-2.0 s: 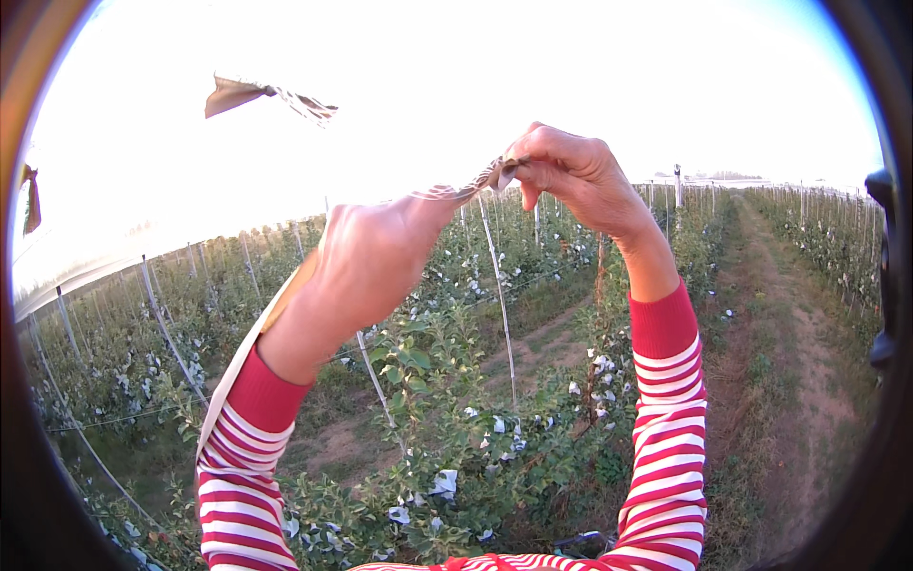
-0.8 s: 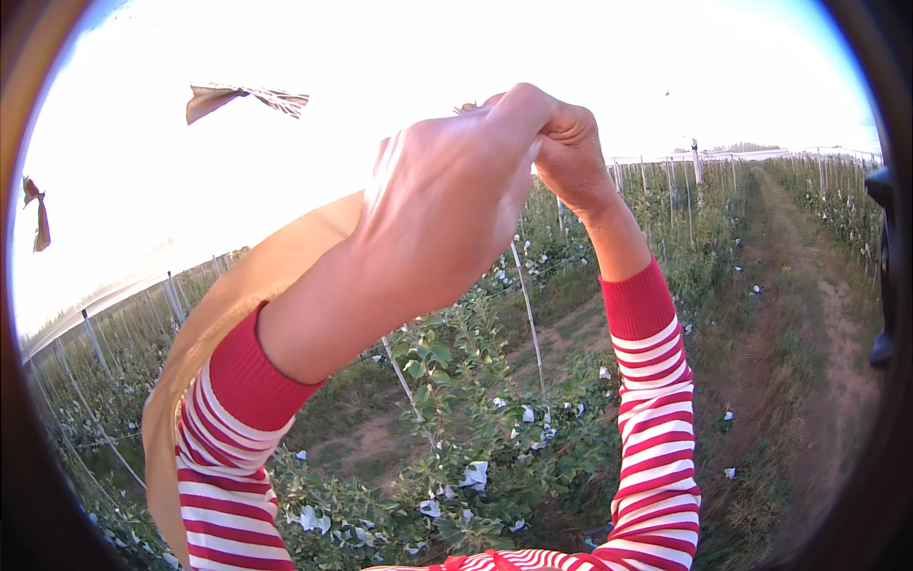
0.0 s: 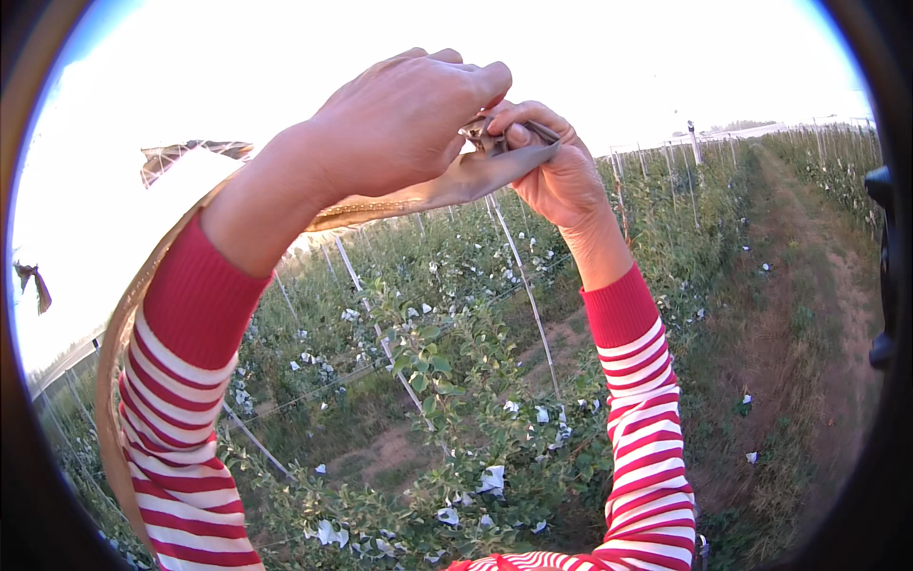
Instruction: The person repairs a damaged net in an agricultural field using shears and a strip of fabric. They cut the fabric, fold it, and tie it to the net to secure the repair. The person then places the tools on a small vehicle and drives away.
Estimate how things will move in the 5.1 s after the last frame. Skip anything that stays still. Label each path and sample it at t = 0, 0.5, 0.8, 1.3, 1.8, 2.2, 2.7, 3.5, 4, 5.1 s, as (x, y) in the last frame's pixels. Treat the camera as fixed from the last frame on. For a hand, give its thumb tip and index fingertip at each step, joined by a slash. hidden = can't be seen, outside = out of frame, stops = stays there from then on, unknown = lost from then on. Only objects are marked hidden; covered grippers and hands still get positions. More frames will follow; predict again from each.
long beige fabric strip: (357, 213) (363, 221) (357, 226) (386, 207) (225, 246) (234, 270) (240, 277) (367, 261) (375, 251) (255, 266)
left hand: (456, 121)/(476, 110) (465, 88)/(496, 77) (451, 95)/(477, 96) (468, 134)/(459, 116) (452, 134)/(456, 123) (425, 149)/(420, 134) (414, 159)/(412, 142) (394, 146)/(395, 142) (403, 155)/(414, 141) (413, 181)/(405, 174)
right hand: (514, 124)/(499, 117) (484, 104)/(493, 89) (480, 102)/(501, 104) (484, 118)/(482, 126) (473, 107)/(471, 107) (440, 108)/(427, 119) (462, 131)/(446, 123) (454, 128)/(427, 132) (469, 136)/(441, 137) (488, 106)/(475, 132)

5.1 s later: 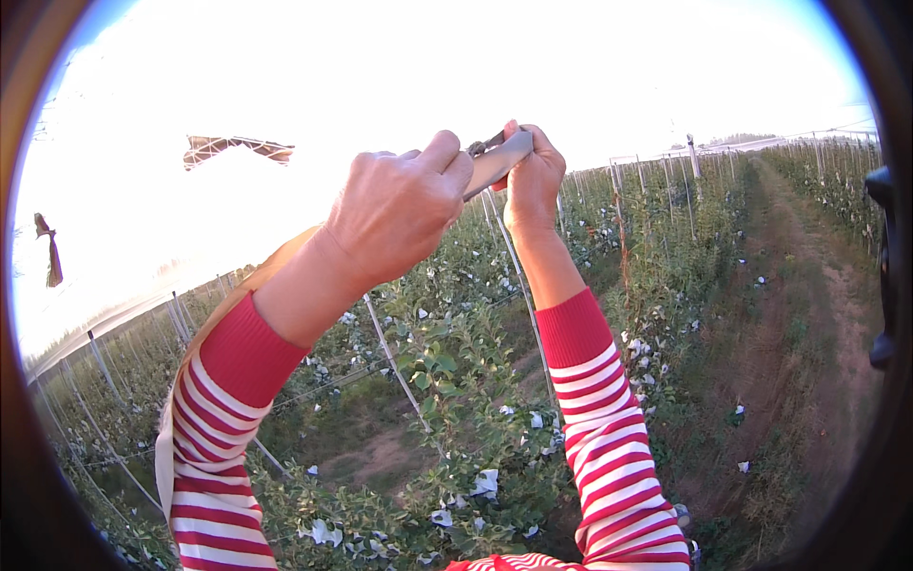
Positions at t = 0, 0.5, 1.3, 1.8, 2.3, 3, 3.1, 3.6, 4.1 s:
long beige fabric strip: (282, 257) (456, 230) (390, 302) (453, 363) (338, 362) (349, 394) (350, 399) stops
orange-handled shears with red ribbon: hidden hidden hidden hidden hidden hidden (548, 548) (585, 330) (483, 240)
left hand: (444, 183)/(438, 176) (444, 208)/(444, 206) (424, 180)/(425, 171) (462, 134)/(480, 150) (456, 178)/(464, 190) (465, 181)/(470, 188) (459, 181)/(465, 187) (440, 188)/(454, 199) (440, 215)/(458, 220)
right hand: (508, 118)/(496, 141) (573, 147)/(563, 161) (466, 199)/(487, 198) (508, 387)/(508, 384) outside outside (557, 549)/(555, 533) (581, 353)/(575, 324) (476, 257)/(492, 239)

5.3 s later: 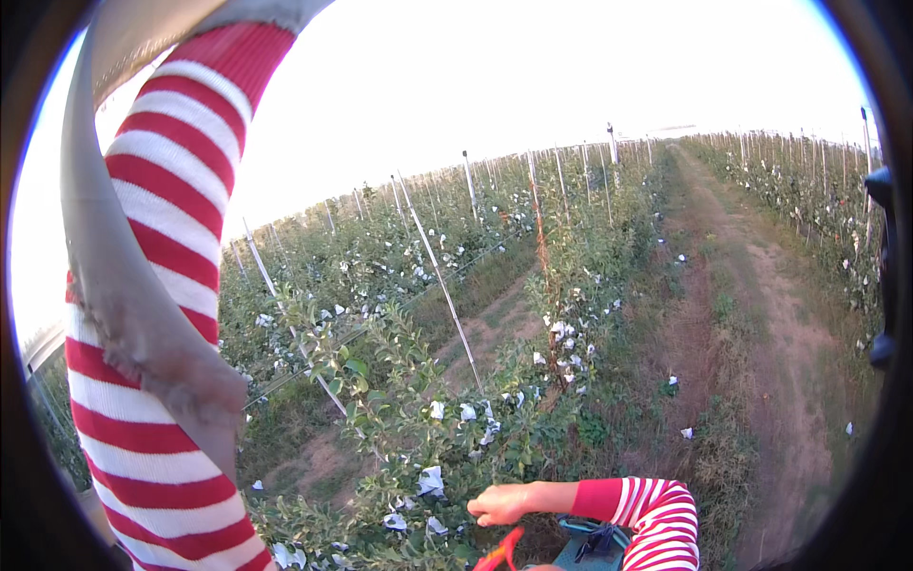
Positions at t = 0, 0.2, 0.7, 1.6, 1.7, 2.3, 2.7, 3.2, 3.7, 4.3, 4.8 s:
long beige fabric strip: (107, 250) (81, 244) (116, 191) (150, 216) (151, 212) (146, 210) (142, 239) (308, 249) (345, 269) (351, 283) (380, 298)
left hand: outside outside (336, 41)/(356, 26) (345, 60)/(374, 51) (347, 57)/(382, 46) (339, 49)/(361, 43) (371, 74)/(394, 53) (500, 126)/(502, 121) (512, 137)/(499, 130) (504, 161)/(496, 149) (514, 184)/(536, 158)
right hand: (482, 526)/(484, 515) (474, 410)/(477, 404) (500, 54)/(513, 36) (500, 73)/(509, 66) (493, 78)/(501, 69) (469, 100)/(473, 81) (502, 94)/(505, 94) (521, 119)/(525, 118) (520, 128)/(519, 121) (524, 146)/(531, 148) (533, 155)/(538, 159)

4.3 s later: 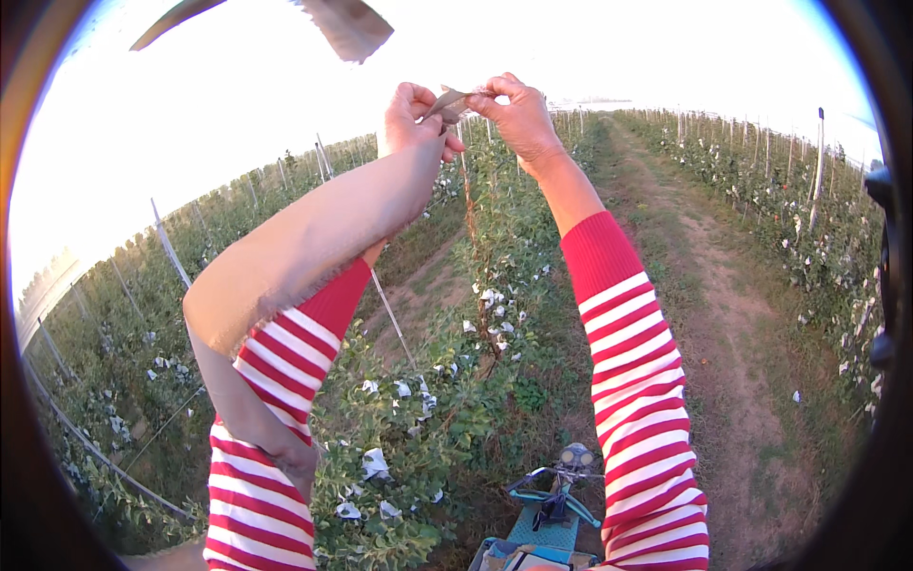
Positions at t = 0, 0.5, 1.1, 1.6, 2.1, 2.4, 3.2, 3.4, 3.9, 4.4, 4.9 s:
long beige fabric strip: (257, 271) (290, 288) (300, 285) (399, 328) (430, 336) (411, 352) (370, 352) (375, 342) (395, 342) (423, 324) (404, 321)
left hand: (441, 114)/(432, 99) (453, 142)/(482, 110) (464, 139)/(473, 121) (456, 109)/(457, 111) (474, 95)/(478, 92) (468, 90)/(476, 87) (486, 96)/(490, 98) (490, 97)/(495, 99) (515, 102)/(511, 94) (525, 87)/(516, 77) (518, 73)/(511, 77)
right hand: (465, 98)/(473, 100) (478, 107)/(483, 112) (478, 119)/(482, 119) (481, 108)/(482, 106) (490, 109)/(488, 103) (499, 109)/(493, 100) (505, 102)/(495, 98) (498, 104)/(494, 97) (534, 102)/(527, 100) (561, 97)/(560, 104) (560, 91)/(558, 98)

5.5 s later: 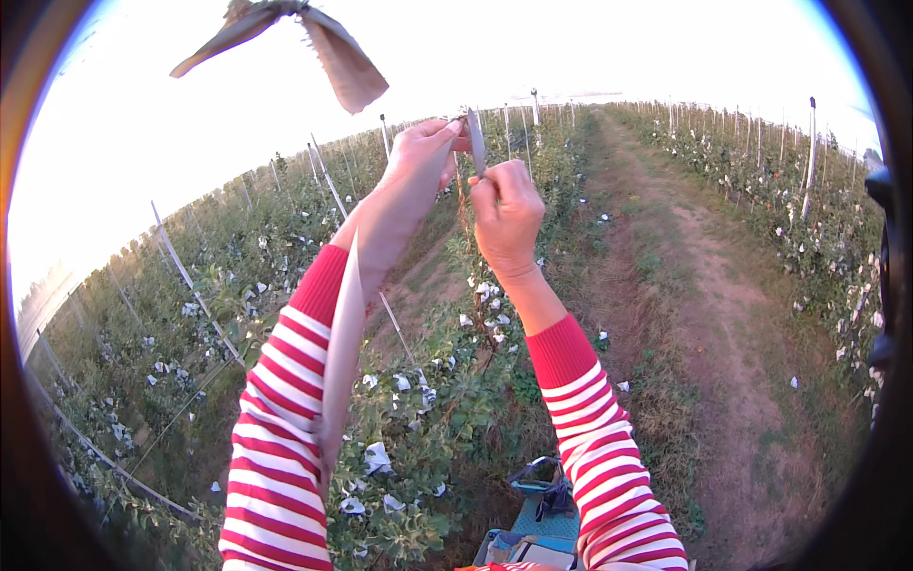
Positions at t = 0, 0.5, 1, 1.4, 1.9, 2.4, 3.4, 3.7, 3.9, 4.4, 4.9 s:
long beige fabric strip: (348, 321) (317, 323) (318, 299) (321, 316) (349, 324) (335, 289) (313, 263) (330, 299) (317, 290) (352, 306) (350, 209)
left hand: (465, 128)/(472, 140) (423, 107)/(427, 130) (401, 105)/(410, 123) (394, 115)/(399, 121) (393, 143)/(399, 134) (413, 75)/(419, 76) (410, 60)/(418, 59) (403, 74)/(415, 75) (395, 65)/(405, 69) (368, 90)/(375, 96) (397, 60)/(410, 67)
right hand: (485, 180)/(491, 186) (436, 120)/(417, 108) (418, 96)/(413, 93) (432, 79)/(420, 80) (406, 127)/(395, 118) (419, 109)/(407, 99) (430, 71)/(433, 77) (436, 89)/(444, 88) (436, 72)/(439, 72) (442, 74)/(449, 72) (404, 137)/(411, 126)

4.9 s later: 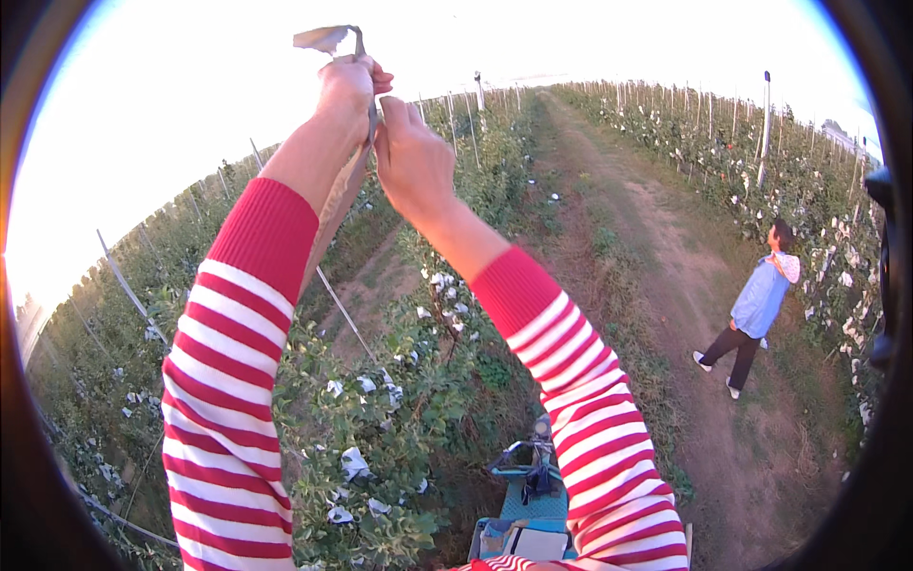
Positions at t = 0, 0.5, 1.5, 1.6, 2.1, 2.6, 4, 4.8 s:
long beige fabric strip: (331, 221) (299, 374) (174, 407) (174, 377) (160, 416) (157, 457) (181, 515) (387, 563)
orange-handled shears with red ribbon: hidden hidden (477, 314) (474, 242) (409, 160) (434, 171) (457, 448) outside
left hand: (373, 59)/(387, 67) (358, 85)/(367, 97) (357, 96)/(371, 108) (356, 98)/(372, 110) (360, 123)/(370, 143) (362, 158)/(366, 183) (323, 417)/(320, 414) (385, 509)/(396, 509)
right hand: (385, 142)/(392, 130) outside (464, 343)/(457, 314) (460, 274)/(452, 240) (387, 160)/(407, 185) (394, 185)/(441, 204) (439, 445)/(448, 456) (395, 527)/(393, 521)

